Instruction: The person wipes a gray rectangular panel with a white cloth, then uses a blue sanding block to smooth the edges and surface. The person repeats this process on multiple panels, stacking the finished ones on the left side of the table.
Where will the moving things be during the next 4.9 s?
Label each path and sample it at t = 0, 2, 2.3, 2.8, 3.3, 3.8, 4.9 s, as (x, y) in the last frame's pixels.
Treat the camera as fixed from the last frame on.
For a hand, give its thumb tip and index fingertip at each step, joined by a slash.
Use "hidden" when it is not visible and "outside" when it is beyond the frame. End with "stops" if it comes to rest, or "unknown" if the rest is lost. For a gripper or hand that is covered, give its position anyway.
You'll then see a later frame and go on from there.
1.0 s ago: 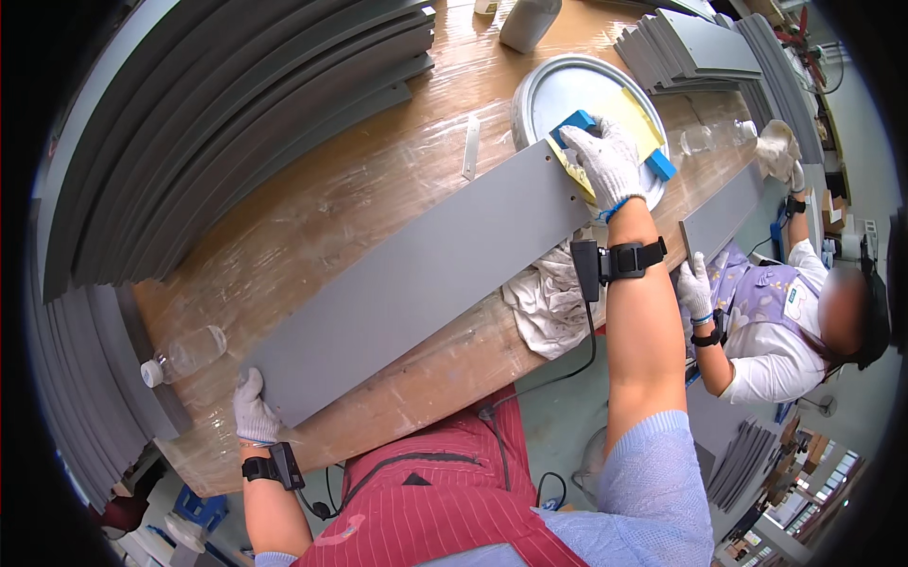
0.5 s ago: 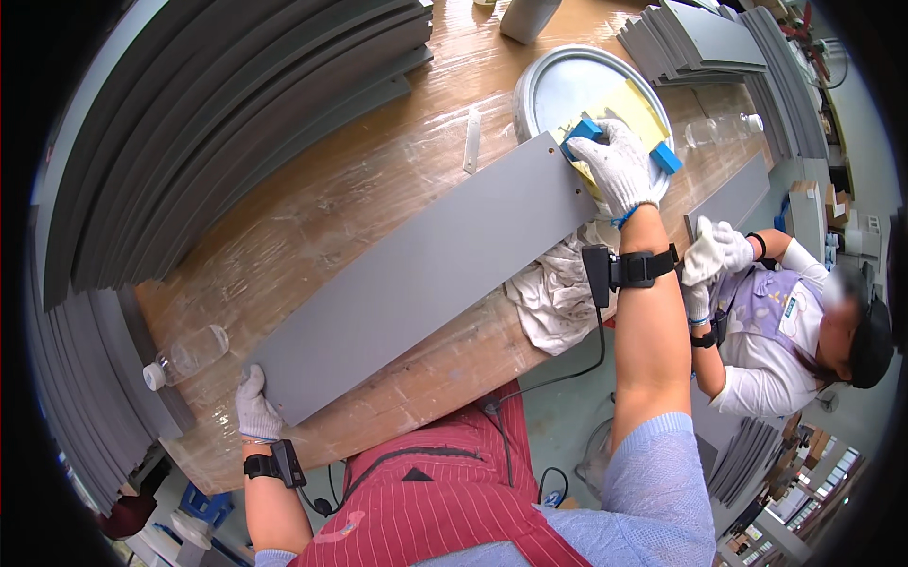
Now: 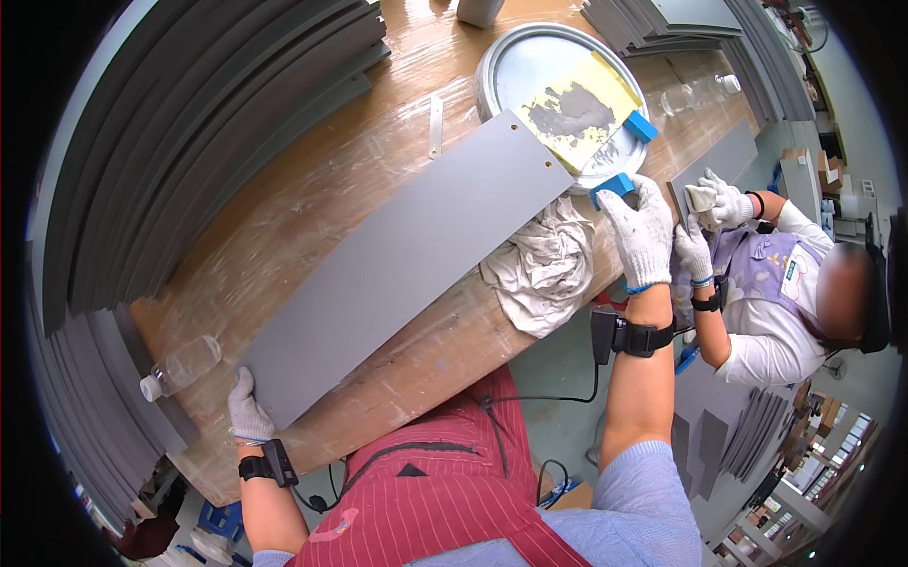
gray rectangular panel: (404, 255) (392, 266) (378, 275) (365, 300) (360, 299) (379, 277) (365, 326)
blue sanding block: (611, 190) (382, 361) (344, 395) (294, 439) (305, 436) (487, 234) (503, 88)
white cloth: (542, 266) (542, 266) (542, 266) (542, 266) (542, 266) (542, 266) (532, 237)
left hand: (242, 366)/(255, 356) (247, 353)/(263, 342) (249, 352)/(265, 340) (255, 345)/(269, 333) (260, 346)/(272, 334) (256, 356)/(266, 342) (222, 425)/(236, 413)
right hand: (601, 193)/(619, 177) (377, 365)/(392, 347) (347, 396)/(352, 383) (307, 436)/(293, 428) (317, 438)/(304, 430) (485, 233)/(520, 200) (529, 276)/(537, 246)

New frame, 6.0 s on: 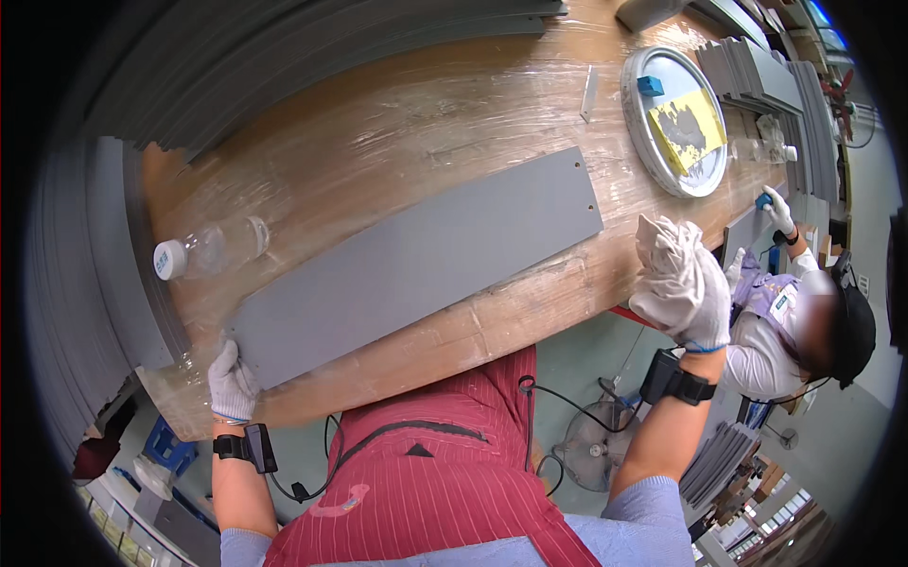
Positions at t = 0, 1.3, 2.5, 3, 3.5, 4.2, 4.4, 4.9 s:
gray rectangular panel: (426, 259) (384, 298) (364, 272) (392, 240) (360, 292) (375, 277) (419, 256) (403, 263)
white cloth: (667, 272) (288, 374) (389, 277) (583, 160) (536, 222) (247, 369) (303, 311) (623, 232)
left hand: (235, 341)/(240, 318) (254, 331)/(264, 323) (245, 341)/(246, 330) (244, 363)/(235, 344) (226, 348)/(255, 325) (220, 344)/(240, 324) (245, 343)/(257, 324) (237, 348)/(247, 331)
right hand: (658, 266)/(668, 235) (283, 398)/(263, 388) (389, 295)/(392, 255) (593, 152)/(596, 135) (556, 195)/(567, 160) (266, 378)/(246, 351) (340, 314)/(331, 281) (631, 194)/(633, 174)

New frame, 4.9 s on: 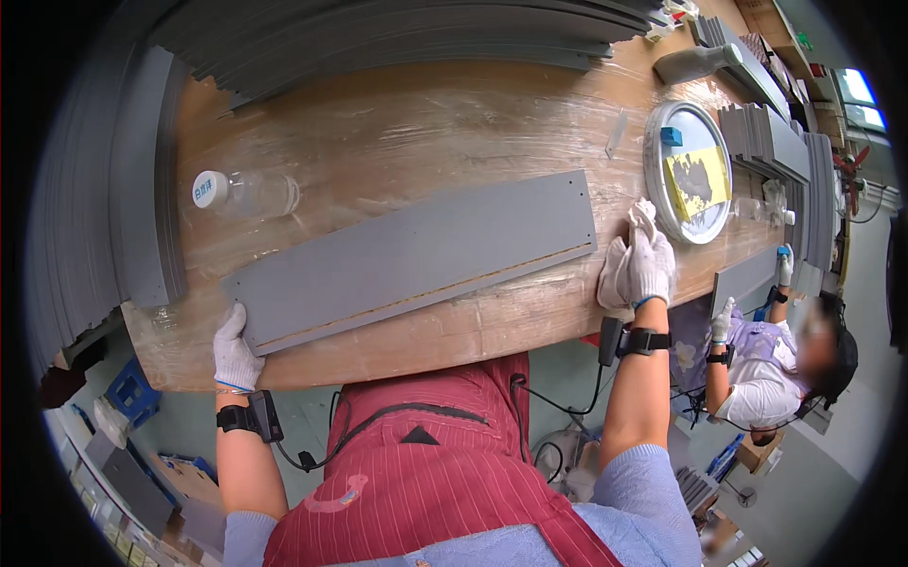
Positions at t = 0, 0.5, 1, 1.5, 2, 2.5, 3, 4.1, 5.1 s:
gray rectangular panel: (418, 255) (431, 256) (394, 267) (406, 266) (416, 262) (348, 277) (220, 125) (189, 143) (148, 143)
white cloth: (627, 258) (367, 245) (487, 228) (436, 224) (619, 232) (602, 261) (602, 261) (602, 261) (612, 219)
left hand: (239, 303)/(251, 290) (257, 309)/(256, 292) (266, 306)/(265, 290) (246, 313)/(248, 296) (242, 310)/(247, 297) (206, 371)/(190, 331) (221, 317)/(218, 251) (169, 293)/(181, 308) (161, 257)/(167, 267)
right hand: (638, 227)/(642, 210) (362, 272)/(366, 250) (460, 209)/(472, 184) (432, 219)/(447, 208) (626, 210)/(635, 200) (510, 263)/(496, 201) (277, 261)/(283, 244) (176, 143)/(213, 111) (611, 193)/(639, 183)

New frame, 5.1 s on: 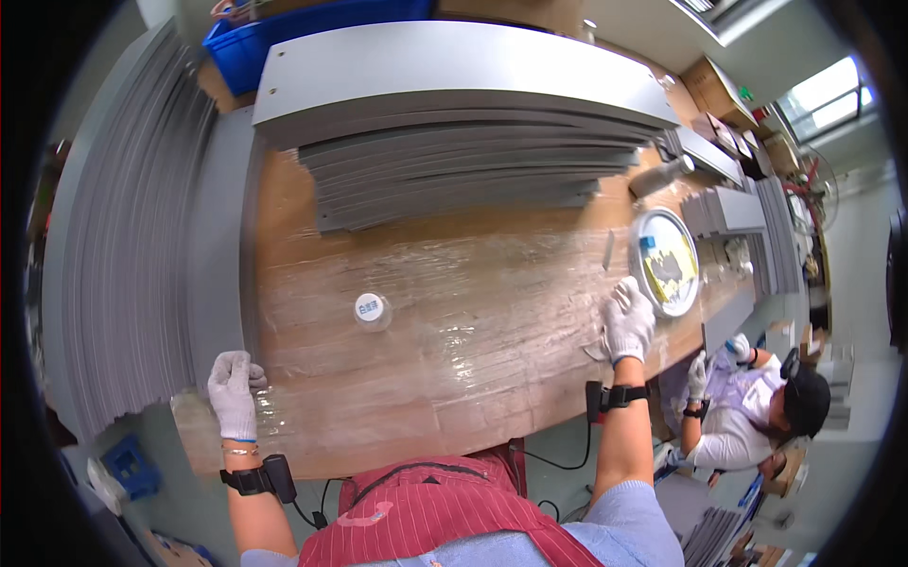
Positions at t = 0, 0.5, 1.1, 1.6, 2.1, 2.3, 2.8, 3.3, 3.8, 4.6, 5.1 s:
white cloth: (613, 323) (533, 383) (224, 200) (244, 128) (247, 124) (247, 157) (246, 324) (363, 405) (495, 384) (635, 348) (633, 344)
gray rectangular panel: (475, 64) (475, 64) (475, 64) (475, 64) (475, 64) (475, 64) (475, 64) (475, 64) (475, 64) (540, 73) (576, 88)
left hand: (242, 349)/(246, 359) (229, 362)/(222, 355) (252, 371)/(242, 344) (253, 381)/(243, 351) (251, 376)/(241, 349) (251, 372)/(241, 345) (246, 359)/(237, 336) (253, 361)/(234, 330) (247, 355)/(228, 320) (302, 110)/(278, 99) (304, 121)/(302, 129)
right hand: (610, 304)/(628, 293) (531, 376)/(535, 362) (251, 202)/(258, 181) (268, 123)/(280, 108) (265, 130)/(265, 106) (264, 147)/(267, 129) (256, 311)/(265, 292) (381, 401)/(401, 365) (479, 401)/(486, 379) (609, 361)/(628, 341) (610, 363)/(627, 343)

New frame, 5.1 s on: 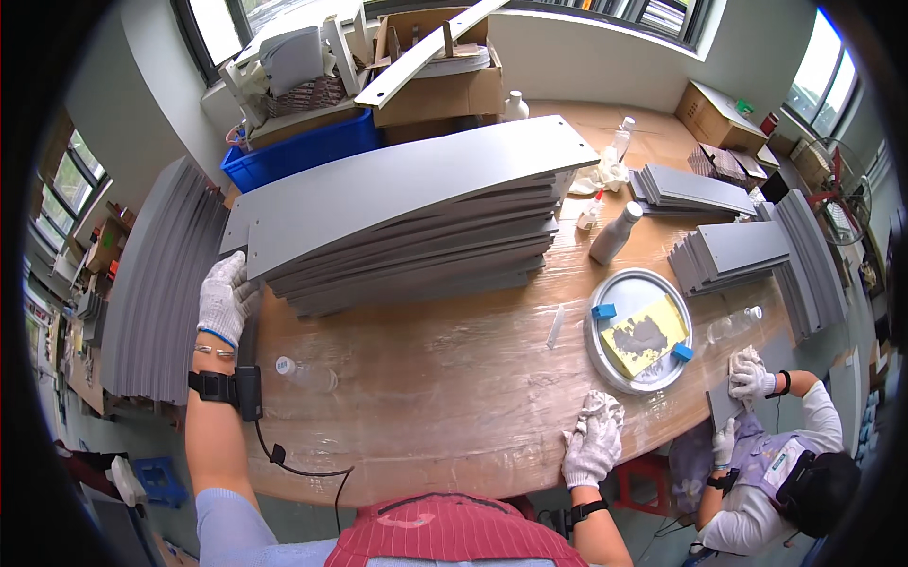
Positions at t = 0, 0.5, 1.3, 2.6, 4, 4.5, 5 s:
white cloth: (596, 414) (600, 417) (595, 433) stops
gray rectangular panel: (418, 177) (472, 187) (413, 466) (428, 440) (394, 444) (402, 443) (411, 436)
left hand: (238, 255)/(242, 258) (263, 282)/(285, 278) (271, 492)/(284, 482) (304, 446)/(306, 442) (280, 437)/(318, 448) (282, 436)/(323, 447) (302, 453)/(322, 446)
right hand: (577, 436)/(595, 413) (576, 431)/(589, 419) (599, 419)/(606, 409) (547, 417)/(554, 408) (394, 437)/(394, 426) (343, 464)/(335, 451) (312, 446)/(304, 435)

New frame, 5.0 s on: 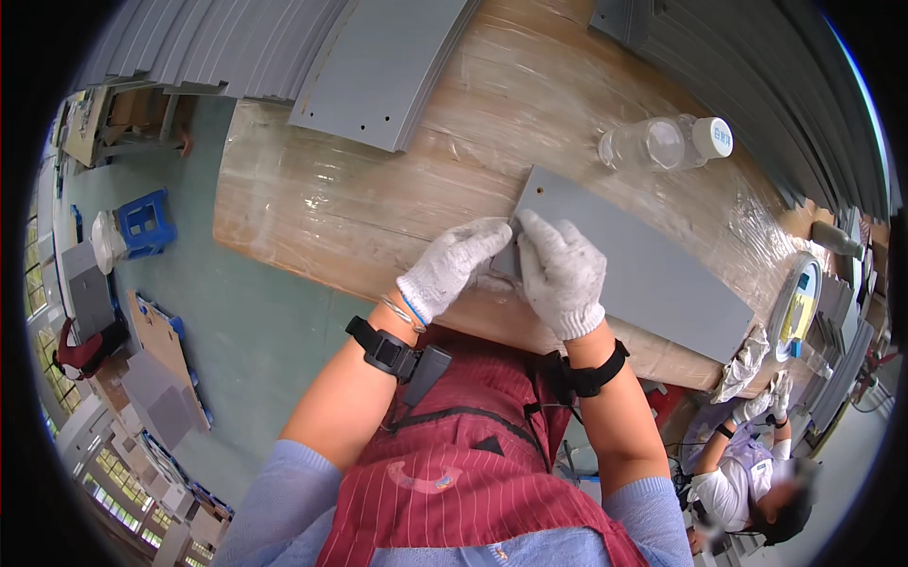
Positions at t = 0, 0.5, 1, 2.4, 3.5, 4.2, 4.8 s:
gray rectangular panel: (655, 276) (650, 268) (640, 272) (639, 268) (643, 267) (647, 283) (580, 279)
left hand: (497, 234)/(512, 224) (515, 279)/(522, 227) (516, 279)/(524, 230) (513, 279)/(524, 231) (513, 264)/(520, 232) (487, 260)/(489, 229) (434, 201)/(425, 197)
right hand: (531, 233)/(530, 209) (543, 214)/(539, 189) (529, 248)/(515, 222) (533, 238)/(521, 213) (548, 214)/(547, 190) (548, 228)/(555, 204) (695, 300)/(706, 286)

